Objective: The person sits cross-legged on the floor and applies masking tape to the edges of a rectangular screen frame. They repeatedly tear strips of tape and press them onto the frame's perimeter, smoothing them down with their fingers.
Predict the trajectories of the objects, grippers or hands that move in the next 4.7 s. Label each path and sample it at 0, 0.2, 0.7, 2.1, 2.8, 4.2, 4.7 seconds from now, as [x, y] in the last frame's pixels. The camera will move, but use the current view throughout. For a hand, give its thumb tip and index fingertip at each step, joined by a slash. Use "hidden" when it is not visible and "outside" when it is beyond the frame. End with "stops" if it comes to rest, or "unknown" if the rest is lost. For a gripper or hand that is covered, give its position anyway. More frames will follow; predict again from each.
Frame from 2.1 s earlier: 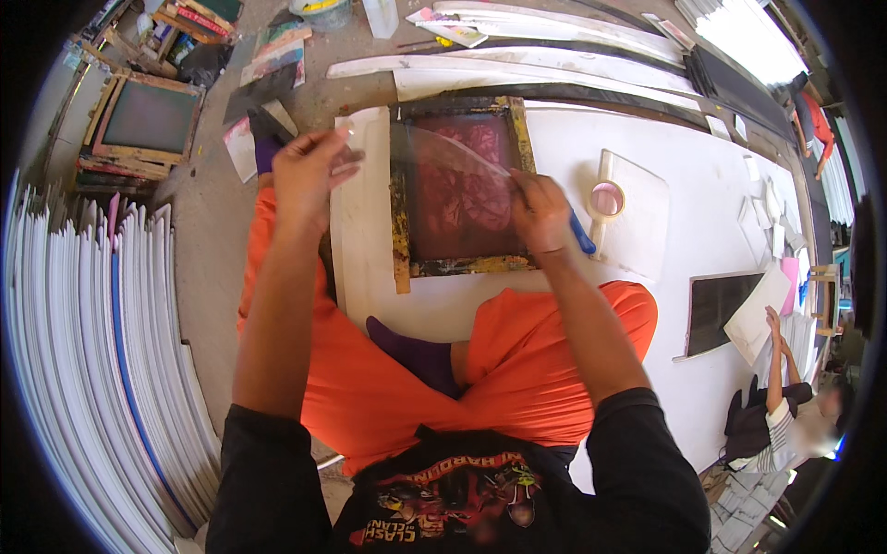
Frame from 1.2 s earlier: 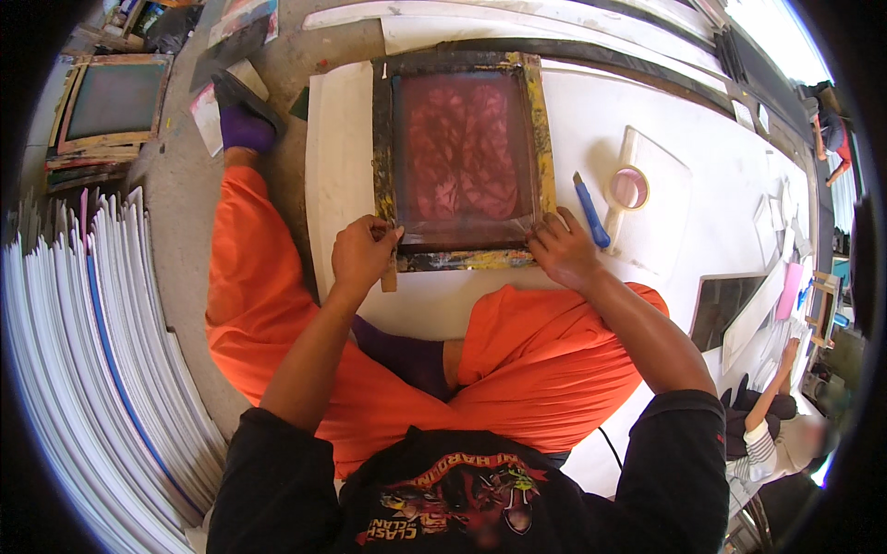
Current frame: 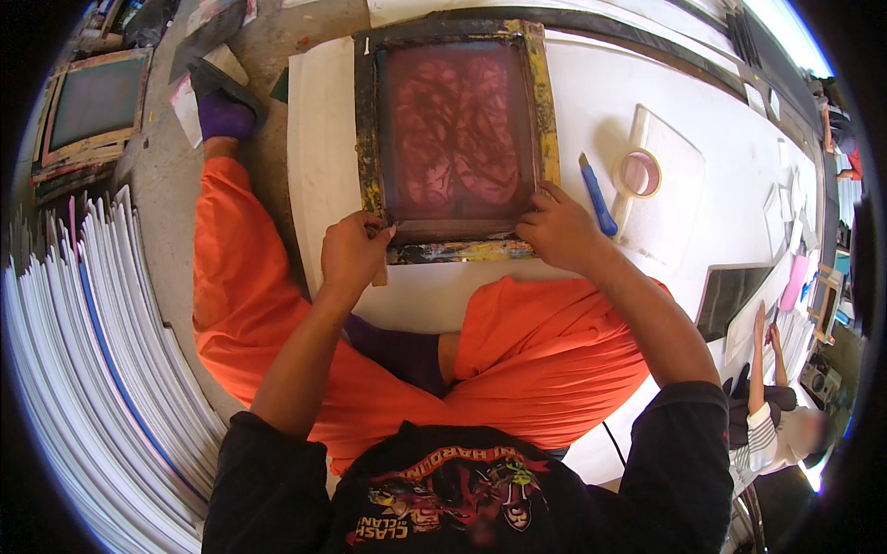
left hand: [391, 231]/[374, 227] [394, 232]/[377, 227] [393, 237]/[368, 205] [385, 238]/[379, 220] [439, 277]/[435, 243] [412, 266]/[395, 240] [425, 267]/[420, 242]
right hand: [532, 239]/[530, 234] [532, 237]/[531, 234] [534, 240]/[537, 238] [533, 271]/[533, 257] [505, 273]/[510, 254] [512, 267]/[521, 257] [519, 266]/[518, 251]

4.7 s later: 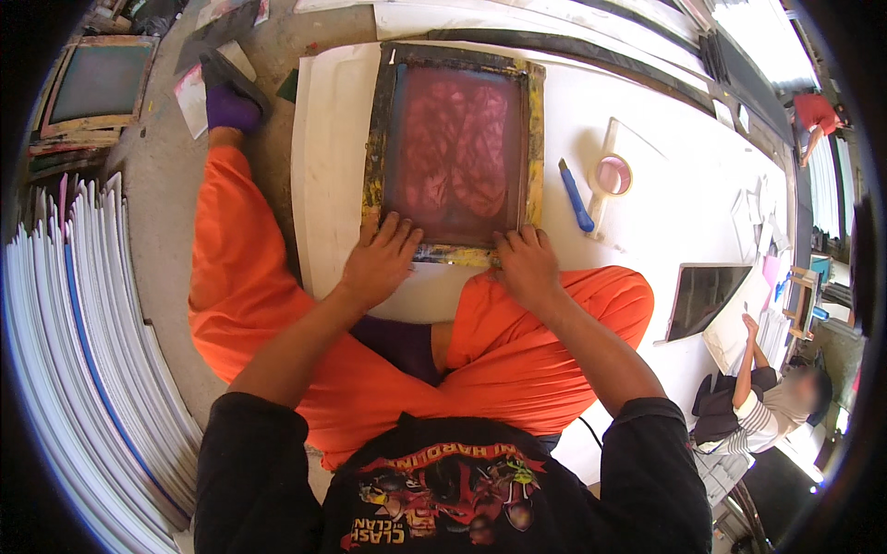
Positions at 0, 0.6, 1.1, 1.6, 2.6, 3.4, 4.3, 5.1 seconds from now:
left hand: [415, 262]/[411, 238] [407, 264]/[399, 242] [406, 273]/[402, 235] [385, 270]/[385, 238] [389, 264]/[380, 236] [503, 275]/[502, 249] [501, 275]/[503, 251] [501, 274]/[513, 246]
right hand: [503, 262]/[502, 249] [496, 270]/[493, 257] [476, 272]/[474, 240] [509, 270]/[510, 239] [512, 269]/[518, 244] [529, 255]/[523, 231] [521, 240]/[527, 236] [519, 237]/[546, 252]

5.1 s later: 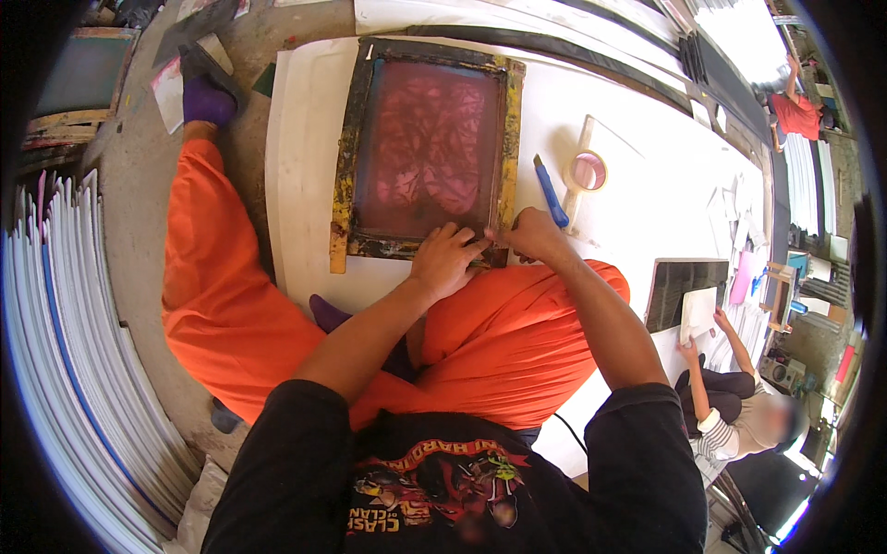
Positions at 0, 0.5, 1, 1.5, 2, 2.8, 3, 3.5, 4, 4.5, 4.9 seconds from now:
left hand: [475, 269]/[487, 241] [470, 270]/[481, 243] [470, 266]/[475, 245] [470, 265]/[470, 237] [468, 266]/[469, 246] [467, 260]/[476, 245] [466, 264]/[476, 245] [469, 266]/[478, 249] [481, 262]/[491, 245] [448, 268]/[449, 239] [380, 263]/[376, 230]
right hand: [493, 232]/[521, 247] [492, 244]/[507, 248] [492, 245]/[504, 244] [490, 243]/[499, 241] [489, 243]/[500, 240] [488, 243]/[505, 241] [487, 244]/[500, 241] [490, 244]/[506, 242] [492, 236]/[504, 240] [484, 249]/[493, 224] [480, 257]/[479, 242]

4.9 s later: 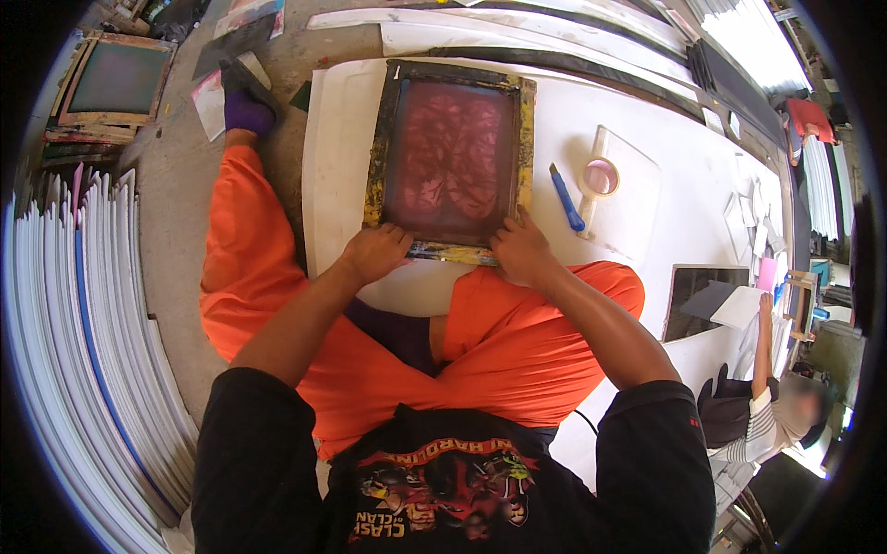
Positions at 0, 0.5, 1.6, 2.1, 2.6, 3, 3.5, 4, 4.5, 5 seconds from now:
wooden screen printing frame with red mesh: [450, 159] [437, 130] [436, 135] [436, 135] [440, 131] stops
roll of clear tape: [599, 177] [599, 177] [599, 177] [599, 177] [598, 178] [594, 175] [523, 152] [445, 177] [446, 191] [445, 206]
left hand: [408, 265]/[404, 234] [413, 233]/[397, 209] [427, 244]/[407, 222] [402, 239]/[387, 213] [474, 197]/[461, 182] [494, 199]/[482, 187] [460, 139]/[454, 128] [402, 124]/[431, 128] [421, 150]/[423, 150] [423, 163]/[428, 156]
right hand: [502, 261]/[501, 246] [506, 218]/[500, 202] [473, 233]/[480, 212] [477, 230]/[489, 207] [599, 201]/[601, 181] [591, 199]/[590, 189] [531, 184]/[541, 166] [472, 224]/[475, 192] [469, 233]/[473, 203] [469, 242]/[475, 218]

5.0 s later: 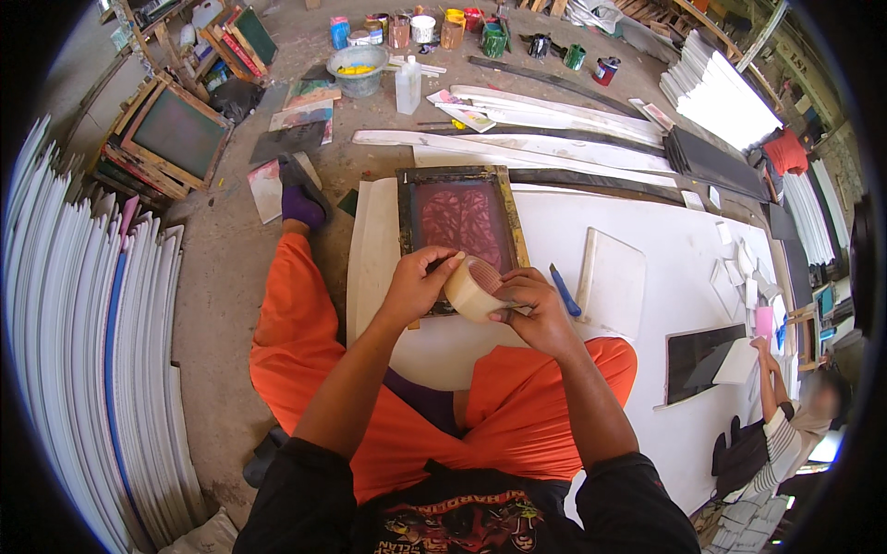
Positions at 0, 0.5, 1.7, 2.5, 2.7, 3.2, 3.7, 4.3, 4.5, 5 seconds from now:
roll of clear tape: [474, 289] [479, 297] [506, 323] [532, 310] [557, 290] [558, 271] [551, 273] [541, 271] [549, 265] [549, 265]
strip of clear tape: hidden hidden [467, 307] [466, 298] [482, 290] [476, 285] [469, 287] stops
left hand: [457, 259]/[460, 255] [452, 258]/[450, 261] [444, 311]/[433, 299] [432, 285]/[428, 289] [428, 282]/[425, 284] [411, 282]/[407, 284] [406, 280]/[401, 284] stops
right hand: [492, 317]/[496, 298] [497, 314]/[496, 297] [500, 341]/[501, 309] [531, 328]/[535, 298] [553, 311]/[552, 280] [551, 296]/[548, 266] [546, 294]/[542, 269] [540, 290]/[532, 265] [554, 282]/[554, 244] [567, 289]/[575, 290]

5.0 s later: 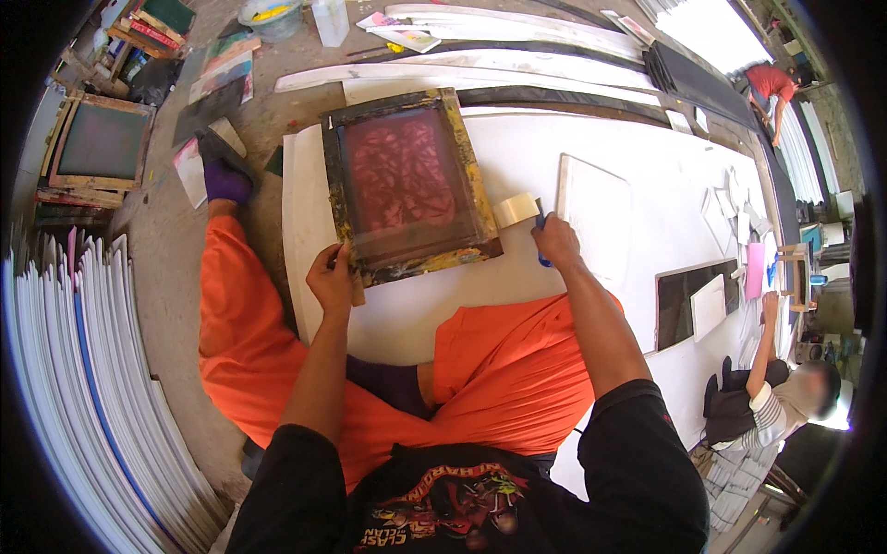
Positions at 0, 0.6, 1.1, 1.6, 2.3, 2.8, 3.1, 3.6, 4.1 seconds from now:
roll of clear tape: [516, 209] [516, 209] [516, 209] [538, 203] [558, 216] stops
blue utility knife: [542, 233] [497, 222] [508, 243] [550, 197] [541, 230] [534, 255] [534, 255] [534, 255] hidden
strip of clear tape: [419, 238] [417, 238] [419, 238] [411, 225] [451, 207] [437, 195] [415, 182] [419, 229] [421, 251]
left hand: [345, 245]/[340, 245] [346, 244]/[341, 244] [346, 243]/[343, 246] [344, 224]/[340, 225] [428, 181]/[422, 180] [402, 161]/[395, 167] [335, 167]/[332, 175] [343, 238]/[340, 247] [354, 256]/[342, 256]
right hand: [539, 226]/[549, 225] [501, 234]/[501, 205] [521, 252]/[516, 223] [546, 218]/[553, 193] [488, 233]/[495, 214] [481, 220]/[479, 209] [499, 201]/[494, 189] [507, 222]/[499, 212] [502, 238]/[493, 227]

